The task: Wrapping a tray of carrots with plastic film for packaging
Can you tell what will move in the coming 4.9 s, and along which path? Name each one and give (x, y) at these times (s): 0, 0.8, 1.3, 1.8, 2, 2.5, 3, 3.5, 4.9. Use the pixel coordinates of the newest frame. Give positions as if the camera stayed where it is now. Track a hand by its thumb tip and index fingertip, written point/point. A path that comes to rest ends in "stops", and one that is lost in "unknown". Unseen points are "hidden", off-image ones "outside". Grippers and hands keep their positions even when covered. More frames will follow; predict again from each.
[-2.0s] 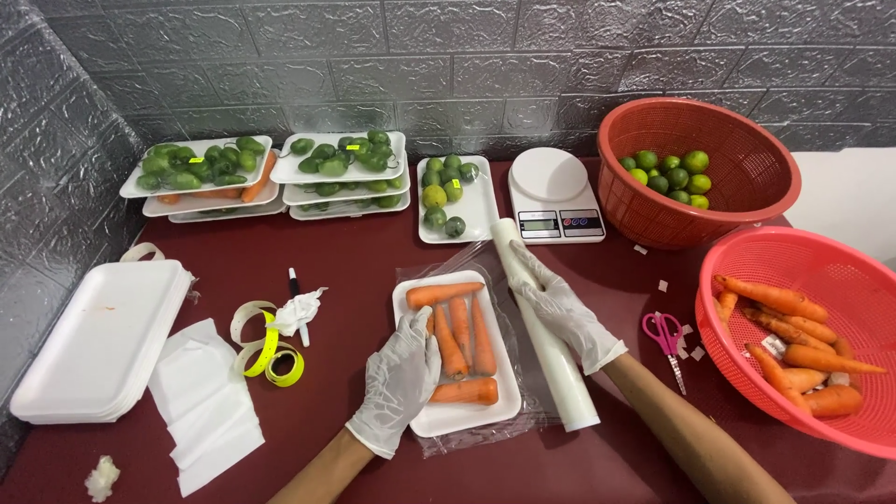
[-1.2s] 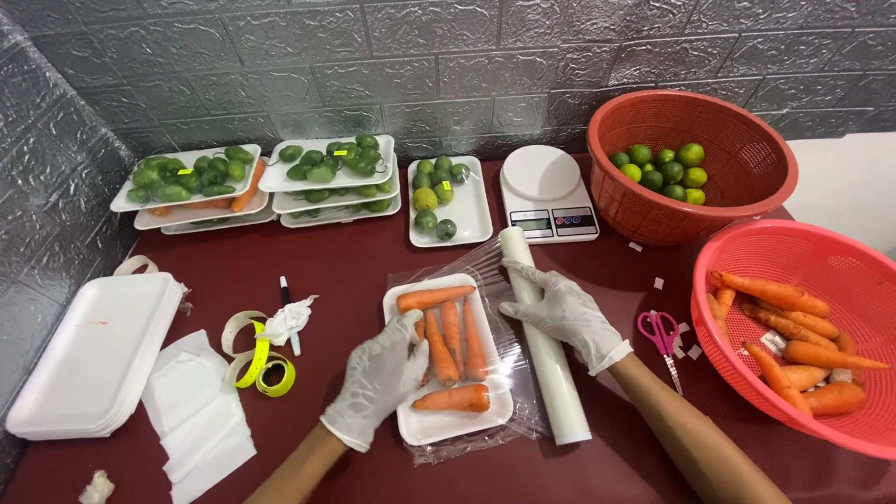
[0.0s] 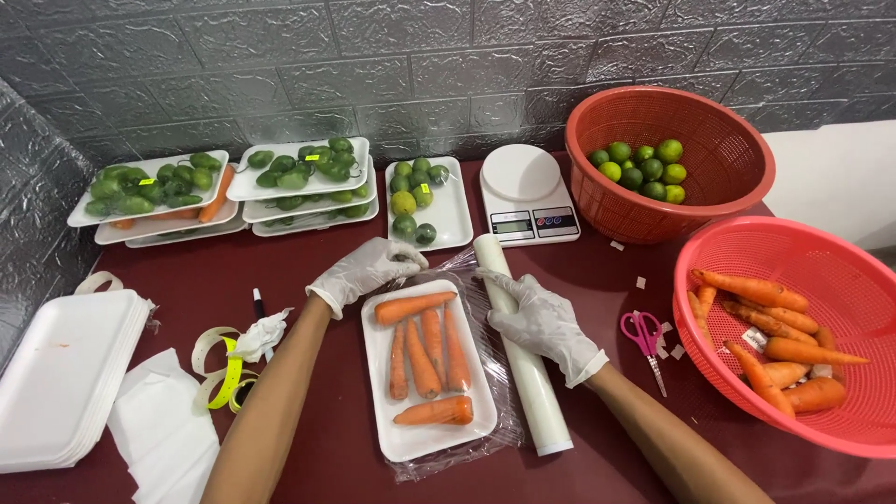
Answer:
left hand: (422, 272)/(428, 262) (416, 284)/(402, 273) (411, 278)/(414, 272) (442, 269)/(453, 274) (460, 280)/(462, 290) (454, 302)/(461, 291) (474, 338)/(467, 340) (480, 379)/(469, 377) (395, 475)/(400, 475)
right hand: (489, 317)/(489, 272) (487, 316)/(481, 286) (484, 316)/(482, 285) (489, 310)/(480, 281) (487, 313)/(484, 275) (491, 314)/(488, 278) (489, 315)/(485, 281) (487, 316)/(485, 281) (523, 424)/(514, 440)

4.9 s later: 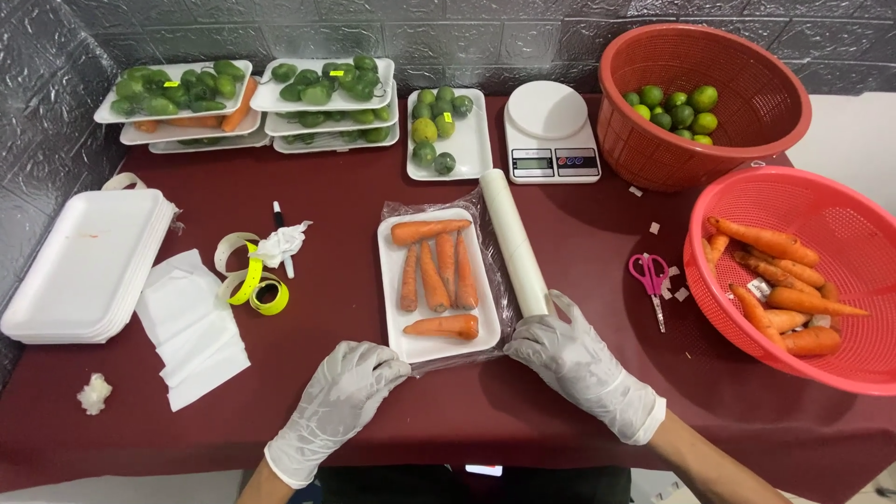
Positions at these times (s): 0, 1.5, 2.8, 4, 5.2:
left hand: (399, 370)/(403, 371) (455, 411)/(483, 352) (400, 391)/(434, 348) (424, 354)/(428, 354) (469, 204)/(465, 200)
right hand: (521, 339)/(511, 351) (505, 369)/(490, 356) (510, 378)/(503, 341) (525, 332)/(502, 332) (496, 240)/(497, 219)

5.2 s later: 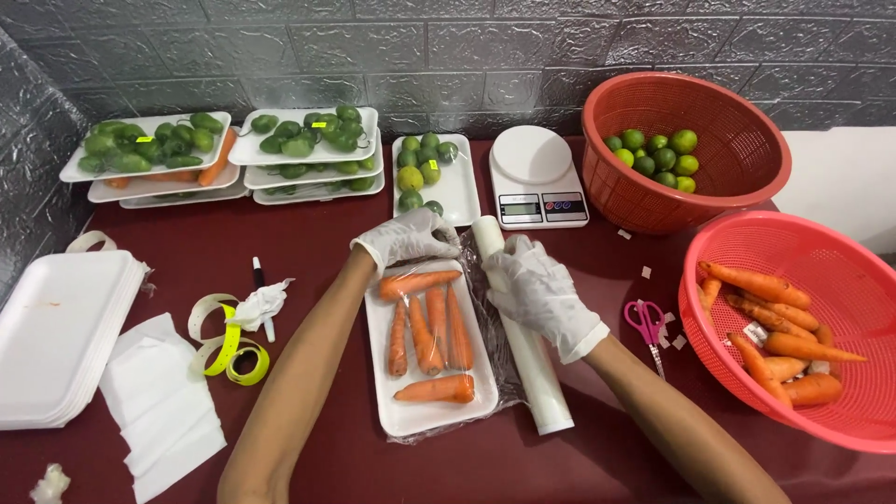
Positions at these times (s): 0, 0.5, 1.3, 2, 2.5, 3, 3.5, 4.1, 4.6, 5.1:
white foam tray of carrots: (431, 347) (429, 347) (431, 344) (430, 358) (440, 396) stops
roll of plastic film: (521, 323) (515, 328) (515, 324) (508, 320) (469, 297) (457, 295) (467, 296) stops
pink-handled scissors: (651, 336) (651, 336) (651, 336) (651, 336) (651, 336) (651, 336) (648, 329) (617, 381) (594, 392) (591, 380)
left hand: (462, 257)/(458, 252) (437, 261)/(435, 253) (385, 267)/(386, 262) (360, 308)/(362, 300) (349, 400)/(344, 398) (353, 311)/(355, 282) (371, 290)/(377, 268) (365, 287)/(378, 266) stops
right hand: (492, 295)/(491, 272) (438, 261)/(429, 240) (471, 279)/(468, 237) (486, 318)/(490, 259) (467, 313)/(435, 272) (492, 284)/(478, 257) (634, 334)/(641, 316) (651, 366)/(619, 341) (644, 378)/(598, 359) (633, 383)/(590, 359)

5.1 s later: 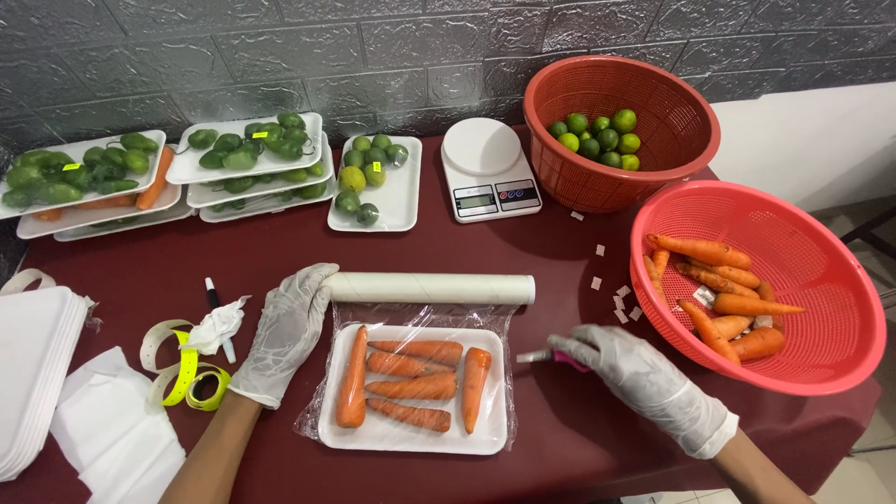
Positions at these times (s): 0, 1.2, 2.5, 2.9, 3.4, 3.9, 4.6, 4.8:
pink-handled scissors: (556, 356) (540, 310) (503, 298) (508, 297) (484, 295) (490, 293) (455, 293) (459, 291)
right hand: (596, 354)/(553, 336) (565, 342)/(543, 308) (523, 298)/(503, 294) (535, 326)/(509, 296) (507, 307)/(485, 295) (521, 319)/(497, 296) (481, 303)/(466, 295) (479, 302)/(469, 293)

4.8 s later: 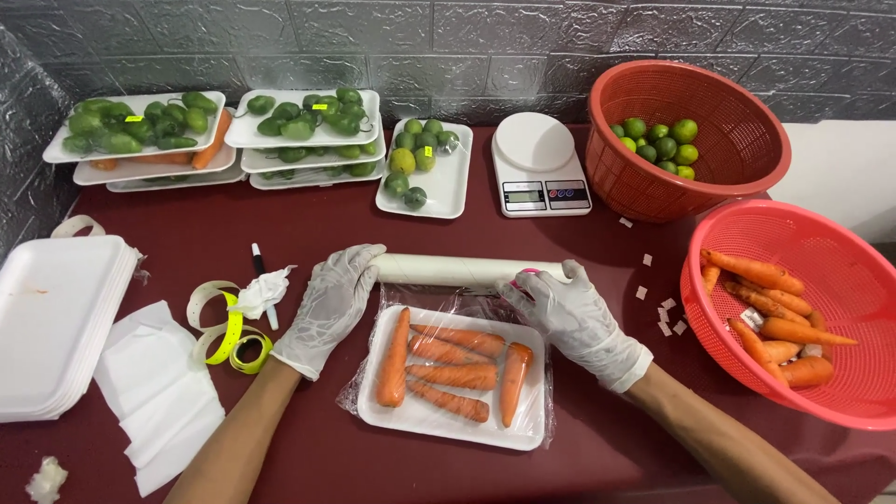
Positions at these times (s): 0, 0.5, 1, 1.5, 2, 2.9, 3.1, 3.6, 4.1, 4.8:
roll of plastic film: (475, 273) (475, 274) (472, 270) (472, 271) (471, 270) (444, 259) (449, 255) (456, 260) (424, 252) (420, 232)
pink-handled scissors: (508, 288) (477, 286) (484, 282) (447, 282) (447, 280) (496, 266) (556, 301) (571, 304) (587, 307) (587, 307)
left hand: (381, 270)/(382, 252) (385, 268)/(385, 251) (385, 265)/(384, 252) (387, 254)/(381, 247) (385, 262)/(388, 248) (351, 257)/(360, 242) (345, 255)/(352, 240) (391, 270)/(388, 258) (378, 273)/(378, 246) (502, 311)/(500, 311)
right hand: (523, 301)/(514, 291) (481, 311)/(483, 289) (502, 291)/(492, 286) (462, 290)/(458, 289) (460, 290)/(453, 283) (514, 284)/(499, 255) (572, 320)/(566, 295) (524, 333)/(521, 306) (530, 315)/(519, 303) (523, 311)/(516, 298)

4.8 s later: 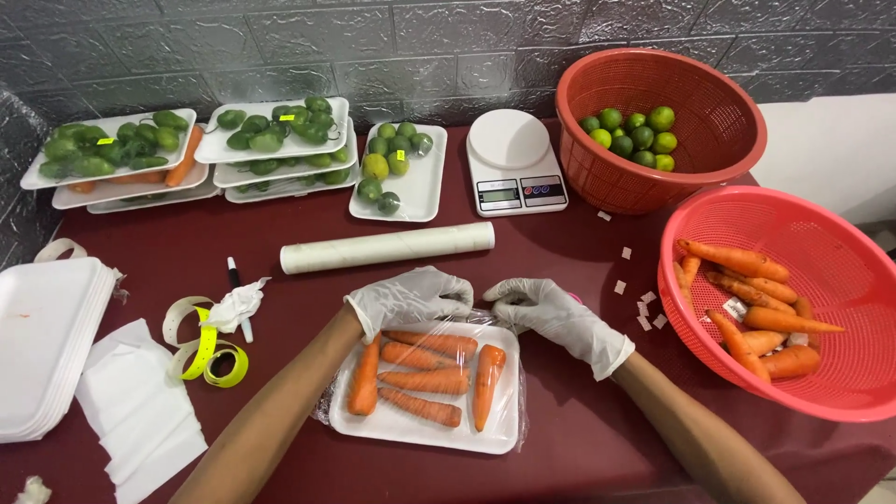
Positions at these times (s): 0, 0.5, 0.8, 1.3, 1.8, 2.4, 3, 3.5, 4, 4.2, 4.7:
white foam tray of carrots: (427, 382) (429, 380) (426, 382) (425, 385) (426, 387) (429, 389) (428, 390) (420, 390) (408, 393) stops
left hand: (469, 314)/(469, 315) (451, 320)/(448, 315) (452, 320)/(442, 314) (431, 312)/(429, 311) (397, 312)/(400, 322) (356, 327)/(363, 324) (364, 336)/(371, 332) (365, 319)/(368, 318) (361, 304)/(367, 295) (364, 320)/(372, 306) (377, 305)/(386, 306)
right hand: (492, 314)/(487, 301) (468, 328)/(469, 312) (469, 332)/(470, 318) (428, 336)/(432, 328) (427, 339)/(435, 332) (425, 338)/(434, 334) (424, 340)/(433, 332) (414, 344)/(417, 331) (415, 326)/(418, 324) (411, 323)/(413, 321) (405, 324)/(405, 319)

